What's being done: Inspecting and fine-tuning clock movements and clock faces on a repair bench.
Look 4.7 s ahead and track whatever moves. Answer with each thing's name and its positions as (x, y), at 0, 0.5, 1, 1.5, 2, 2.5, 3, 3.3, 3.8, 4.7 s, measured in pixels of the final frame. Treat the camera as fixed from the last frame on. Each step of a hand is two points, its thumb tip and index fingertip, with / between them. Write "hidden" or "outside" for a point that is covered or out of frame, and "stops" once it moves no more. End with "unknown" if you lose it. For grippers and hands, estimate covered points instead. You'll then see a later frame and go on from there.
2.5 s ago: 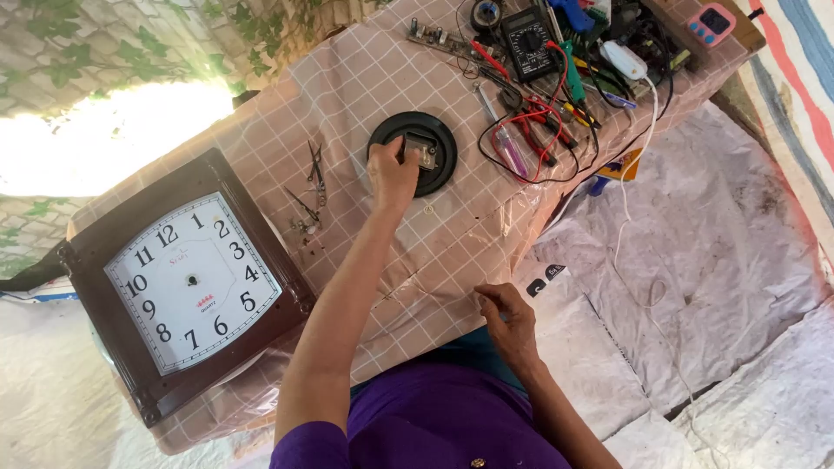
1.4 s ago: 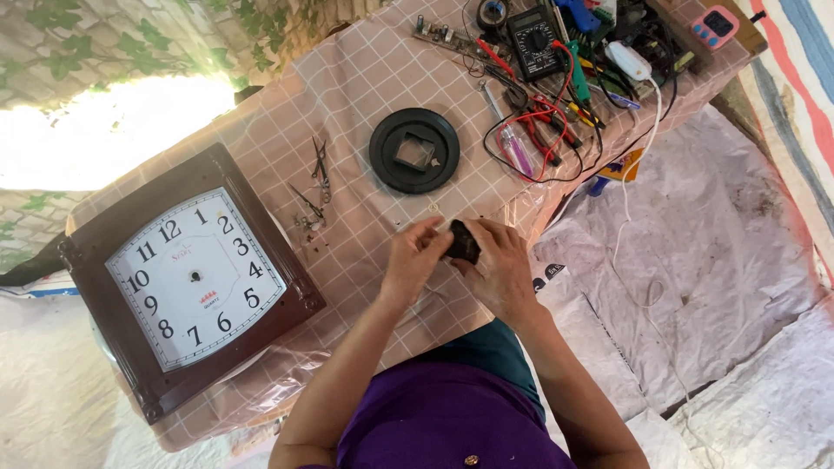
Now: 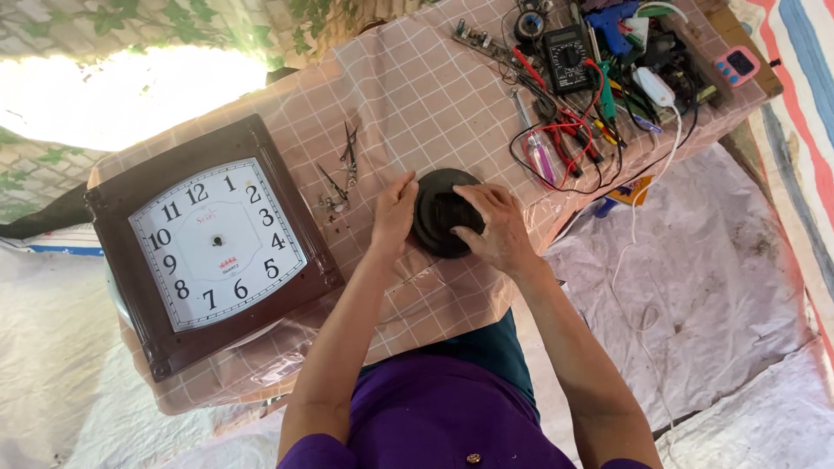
round black plastic cover: (448, 212) (446, 209) (446, 209) (448, 209) (448, 208) (448, 208) (447, 207) (442, 196) (438, 178) (438, 178)
small black clock movement: (451, 212) (452, 208) (449, 209) (450, 206) (450, 206) (449, 206) (444, 182) stops
left hand: (413, 183)/(413, 173) (435, 198)/(417, 173) (437, 208)/(421, 171) (438, 208)/(424, 173) (429, 200)/(421, 171) (428, 200)/(415, 172) (443, 247)/(418, 195) (444, 236)/(417, 188) (451, 243)/(421, 197) (283, 293)/(249, 283)
right hand: (458, 230)/(454, 186) (455, 223)/(453, 183) (449, 221)/(450, 182) (459, 216)/(461, 196) (456, 216)/(458, 195) (454, 219)/(461, 187) (480, 248)/(490, 217) (473, 242)/(485, 208) (494, 278)/(507, 251) (466, 297)/(462, 283)

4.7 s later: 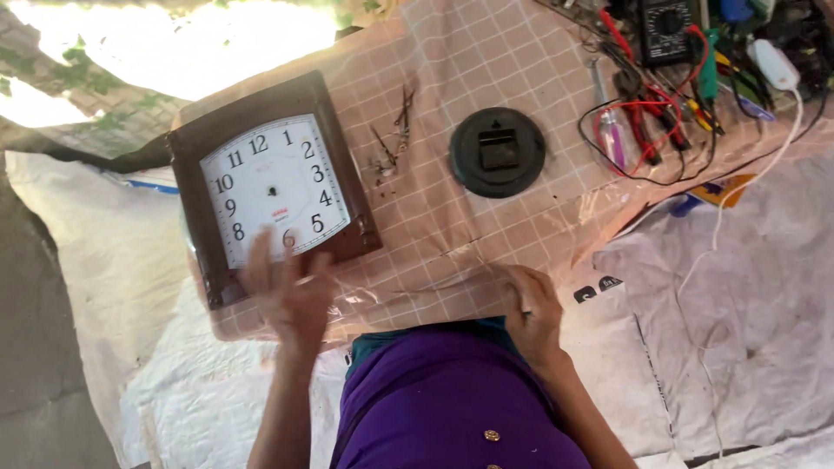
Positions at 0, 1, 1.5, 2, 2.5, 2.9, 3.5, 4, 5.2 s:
square brown-framed clock: (272, 190) (266, 191) (221, 204) (238, 203) (295, 199) (338, 195) (439, 178) (488, 177) (496, 152)
left hand: (326, 249)/(295, 234) (224, 254)/(187, 245) (192, 268)/(163, 253) (210, 282)/(196, 256) (262, 280)/(257, 247) (301, 274)/(298, 259) (364, 243)/(350, 205) (409, 235)/(388, 195) (406, 215)/(396, 187)
right hand: (506, 281)/(504, 266) (336, 241)/(339, 210) (308, 272)/(313, 231) (335, 284)/(340, 253) (395, 288)/(397, 244) (433, 280)/(436, 247) (534, 272)/(535, 244) (576, 262)/(579, 245) (581, 230)/(582, 220)

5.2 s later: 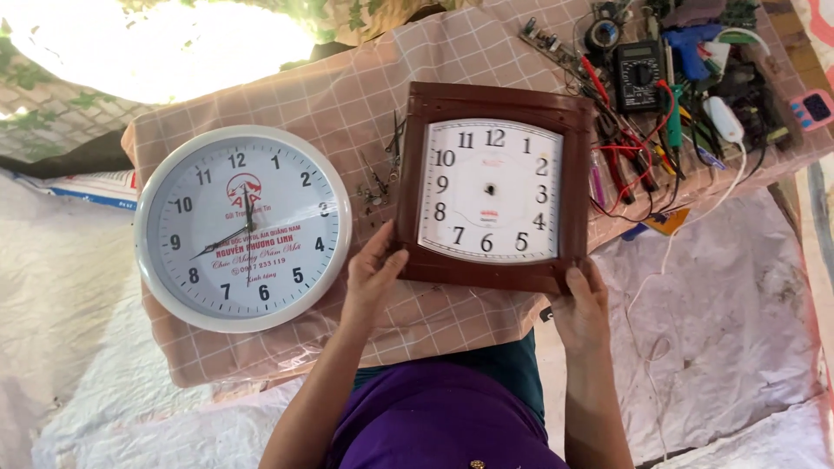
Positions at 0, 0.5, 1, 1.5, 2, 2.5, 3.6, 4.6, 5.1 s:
square brown-framed clock: (490, 189) (488, 175) (489, 181) (491, 173) (509, 156) (578, 127) (565, 159) (295, 216) (293, 214)
round black plastic cover: hidden hidden hidden hidden hidden (464, 175) hidden (491, 188) (491, 188)
left hand: (405, 254)/(392, 222) (406, 232)/(390, 200) (411, 239)/(395, 207) (409, 225)/(394, 195) (383, 196)/(396, 179) (491, 210)/(479, 200) (467, 180)/(466, 155) (224, 298)/(191, 280) (222, 292)/(191, 275)
right hand: (571, 269)/(572, 259) (568, 250)/(568, 237) (569, 257)/(570, 243) (571, 246)/(572, 233) (601, 235)/(593, 229) (666, 235)/(655, 228) (647, 267)/(639, 256) (393, 266)/(392, 246) (469, 227)/(482, 205)

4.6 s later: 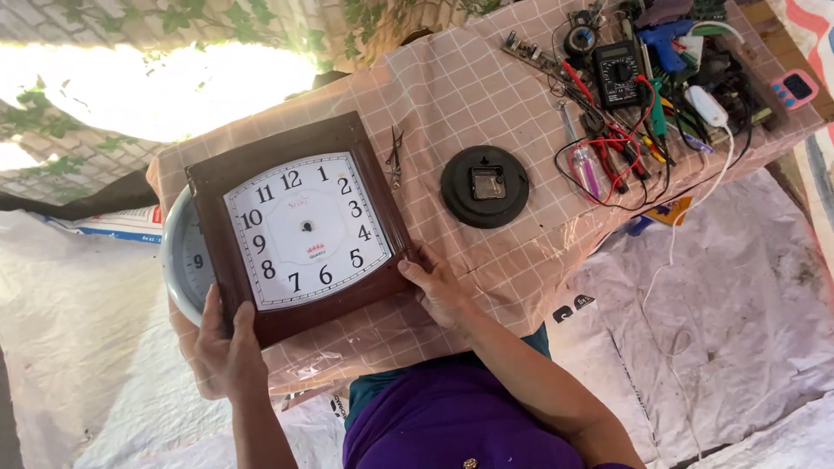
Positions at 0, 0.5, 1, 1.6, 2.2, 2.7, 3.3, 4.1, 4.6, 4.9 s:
round black plastic cover: (485, 186) (485, 186) (480, 185) (487, 185) (487, 186) (488, 189) (487, 188) (484, 176) (442, 179) (449, 179)
small black clock movement: (487, 184) (487, 184) (485, 184) (488, 184) (487, 186) (488, 188) (486, 188) (473, 176) (449, 180) (451, 182)
left hand: (245, 304)/(215, 290) (243, 300)/(215, 286) (265, 284)/(230, 276) (478, 212)/(443, 184) (481, 189)/(461, 166) (486, 192)/(471, 166) (490, 198)/(473, 172) (492, 184)/(469, 170) (430, 175)/(431, 174) (431, 174)/(402, 190)
right hand: (400, 264)/(397, 246) (467, 222)/(478, 200) (478, 200)/(480, 164) (496, 190)/(522, 157) (498, 182)/(522, 158) (503, 176)/(519, 159) (497, 181)/(519, 157) (505, 180)/(502, 170) (469, 205)/(460, 178) (478, 194)/(485, 172)

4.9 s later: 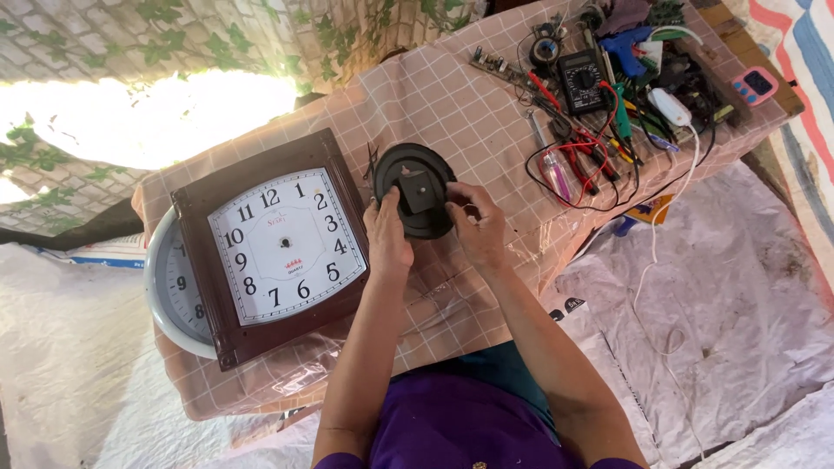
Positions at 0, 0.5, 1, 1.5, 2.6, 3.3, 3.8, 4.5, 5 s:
round black plastic cover: (416, 190) (459, 195) (475, 177) (485, 175) (479, 186) (503, 171) (488, 182) (483, 195) (493, 196)
small black clock movement: (418, 193) (462, 198) (476, 179) (489, 173) (480, 186) (506, 170) (490, 182) (483, 197) (495, 197)
left hand: (397, 186)/(375, 204) (439, 186)/(419, 198) (434, 201)/(420, 189) (459, 231)/(449, 206) (442, 211)/(441, 198) (450, 214)/(439, 192) (455, 211)/(454, 205) (418, 200)/(430, 212) (437, 194)/(437, 202)
right hand: (446, 203)/(450, 182) (469, 192)/(464, 187) (480, 173)/(480, 170) (492, 170)/(491, 166) (485, 184)/(484, 180) (512, 169)/(511, 164) (496, 178)/(493, 173) (487, 192)/(484, 191) (500, 192)/(497, 189)

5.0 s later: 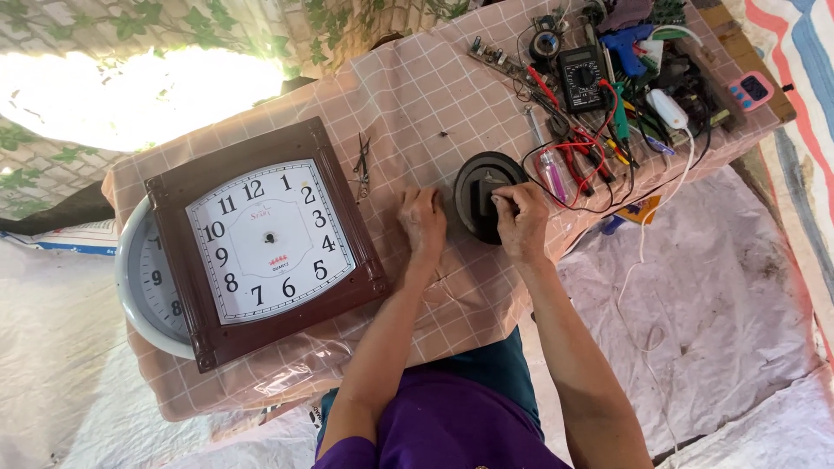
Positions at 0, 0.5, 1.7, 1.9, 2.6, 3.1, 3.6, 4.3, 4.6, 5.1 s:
round black plastic cover: (491, 197) (502, 203) (503, 202) (508, 206) (504, 210) (489, 207) (462, 204) stops
small black clock movement: (493, 198) (504, 205) (504, 204) (508, 209) (504, 213) (489, 210) (460, 207) stops
left hand: (433, 192)/(432, 200) (431, 201)/(431, 215) (440, 198)/(444, 189) (441, 194)/(442, 196) (440, 184)/(443, 198) (447, 225)/(451, 226) (430, 268)/(431, 282) (420, 288)/(415, 264) stops
right hand: (499, 193)/(496, 190) (508, 200)/(505, 198) (509, 203)/(507, 201) (512, 206)/(510, 204) (509, 209)/(508, 208) (493, 206)/(492, 204) (461, 203)/(459, 200) (435, 280)/(433, 275) (426, 282)/(422, 267) (428, 277)/(425, 270)

